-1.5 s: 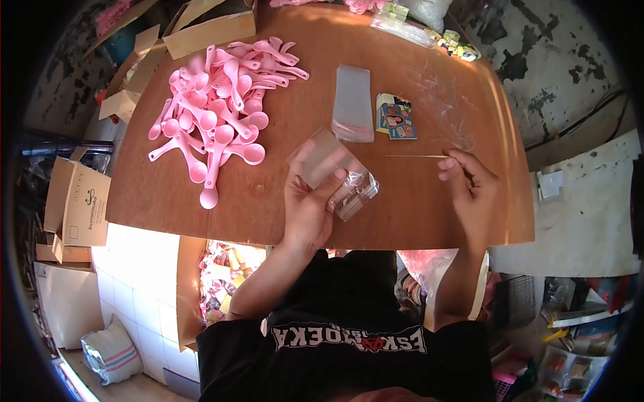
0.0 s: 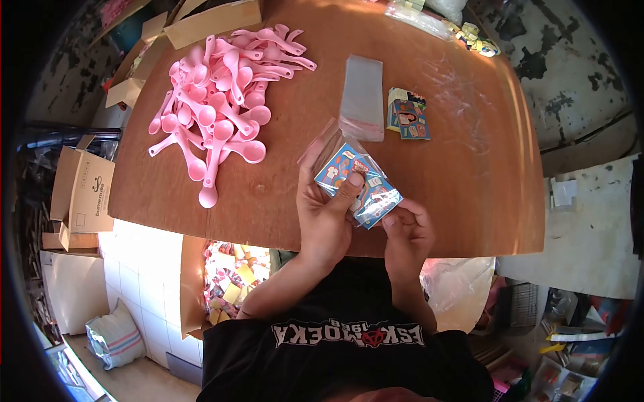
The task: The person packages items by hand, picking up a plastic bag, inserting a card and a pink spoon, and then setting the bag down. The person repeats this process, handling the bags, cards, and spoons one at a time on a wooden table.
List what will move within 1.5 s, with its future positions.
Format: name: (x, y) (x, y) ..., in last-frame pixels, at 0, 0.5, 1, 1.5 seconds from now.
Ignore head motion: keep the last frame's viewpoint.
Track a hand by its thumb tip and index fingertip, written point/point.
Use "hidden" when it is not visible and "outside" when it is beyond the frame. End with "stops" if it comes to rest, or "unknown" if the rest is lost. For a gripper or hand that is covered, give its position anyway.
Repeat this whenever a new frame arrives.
clear plastic bag: (347, 173) (350, 171) (356, 185) (349, 191)
blue illustrated card: (358, 185) (349, 169) (358, 184) (352, 189)
left hand: (358, 176)/(331, 140) (375, 199)/(360, 168) (352, 182)/(350, 149) (346, 179)/(336, 147)
right hand: (388, 217)/(397, 195) (377, 205)/(398, 181) (383, 216)/(383, 203) (378, 217)/(374, 203)

